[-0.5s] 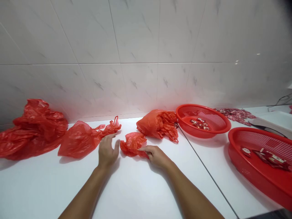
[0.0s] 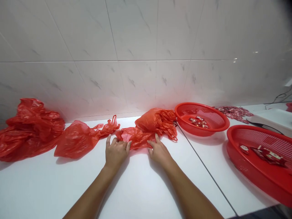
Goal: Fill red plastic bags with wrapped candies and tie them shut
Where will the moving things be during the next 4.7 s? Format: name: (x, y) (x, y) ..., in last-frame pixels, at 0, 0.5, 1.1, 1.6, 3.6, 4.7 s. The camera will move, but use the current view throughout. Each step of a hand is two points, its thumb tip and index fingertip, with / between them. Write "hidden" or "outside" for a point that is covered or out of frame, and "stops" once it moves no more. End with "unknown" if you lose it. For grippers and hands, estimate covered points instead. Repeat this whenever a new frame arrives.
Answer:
red plastic bag: (135, 138) (137, 138) (147, 144) (139, 141) (145, 155) (145, 155)
left hand: (130, 143)/(127, 147) (126, 144)/(122, 151) (141, 153)/(145, 152) (135, 148)/(132, 142) (141, 161)/(139, 149) (138, 164)/(140, 145)
right hand: (148, 150)/(148, 142) (153, 138)/(155, 132) (148, 149)/(147, 149) (146, 148)/(150, 153) (157, 165)/(150, 144) (154, 161)/(152, 140)

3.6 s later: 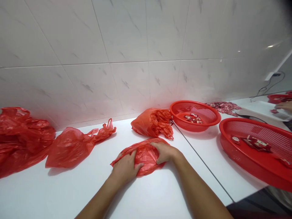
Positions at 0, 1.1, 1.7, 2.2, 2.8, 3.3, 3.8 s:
left hand: (140, 163)/(137, 151) (138, 166)/(138, 146) (145, 164)/(147, 149) (143, 168)/(140, 145) (143, 171)/(139, 157) (142, 166)/(140, 154) (141, 162)/(147, 157)
right hand: (157, 165)/(148, 145) (153, 161)/(150, 141) (158, 167)/(150, 143) (153, 162)/(149, 143) (152, 159)/(153, 147) (156, 149)/(154, 142) (156, 141)/(153, 140)

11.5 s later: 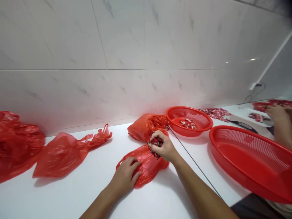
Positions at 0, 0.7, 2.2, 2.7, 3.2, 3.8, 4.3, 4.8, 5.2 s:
red plastic bag: (145, 165) (144, 167) (145, 166) (144, 166) (144, 166) (145, 166) (145, 165) (145, 166) (135, 162)
handful of wrapped candies: (156, 145) (153, 149) (152, 156) (149, 157) (149, 157) (148, 161) (148, 161) (148, 161) (142, 162)
left hand: (138, 171)/(142, 165) (138, 168)/(142, 166) (139, 168)/(143, 168) (139, 168)/(143, 169) (139, 168)/(143, 169) (136, 165)/(139, 166) (130, 161)/(125, 153) (125, 160)/(122, 160) (119, 158)/(114, 163)
right hand: (150, 146)/(152, 142) (153, 145)/(156, 143) (155, 150)/(159, 150) (156, 143)/(155, 147) (159, 144)/(158, 146) (152, 151)/(147, 150) (157, 143)/(160, 139) (170, 153)/(173, 154) (155, 144)/(159, 143)

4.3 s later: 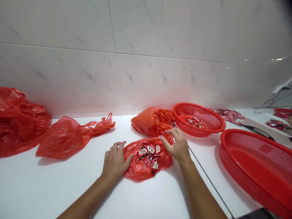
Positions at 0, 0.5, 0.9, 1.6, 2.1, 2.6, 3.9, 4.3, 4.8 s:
red plastic bag: (146, 159) (146, 159) (136, 155) (137, 153) (133, 138) (144, 145) (149, 148) (140, 153) (145, 142)
handful of wrapped candies: (150, 155) (150, 155) (144, 156) (145, 149) hidden hidden hidden hidden hidden
left hand: (131, 152)/(126, 143) (125, 150)/(123, 150) (120, 148)/(114, 153) (114, 132)/(110, 139) (115, 106)/(117, 100) (132, 126)/(137, 106) (150, 143)/(151, 121) (143, 119)/(150, 117) (132, 121)/(132, 126)
right hand: (161, 138)/(164, 134) (173, 150)/(176, 151) (159, 139)/(164, 138) (159, 127)/(172, 134) (157, 111)/(156, 99) (136, 130)/(139, 109) (147, 126)/(149, 134) (150, 124)/(148, 124) (155, 121)/(157, 123)

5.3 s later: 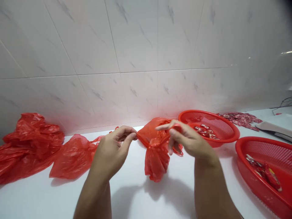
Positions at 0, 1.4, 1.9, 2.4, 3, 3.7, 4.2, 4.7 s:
crumpled red plastic bag: (110, 141) (110, 141) (110, 141) (110, 141) (113, 139) (141, 172) (140, 168) (133, 157)
right hand: (167, 131)/(165, 136) (138, 152)/(140, 161) (146, 145)/(142, 157) (150, 143)/(143, 155) (153, 147)/(146, 159) (149, 150)/(149, 148) (153, 156)/(151, 155) (160, 149)/(158, 145)

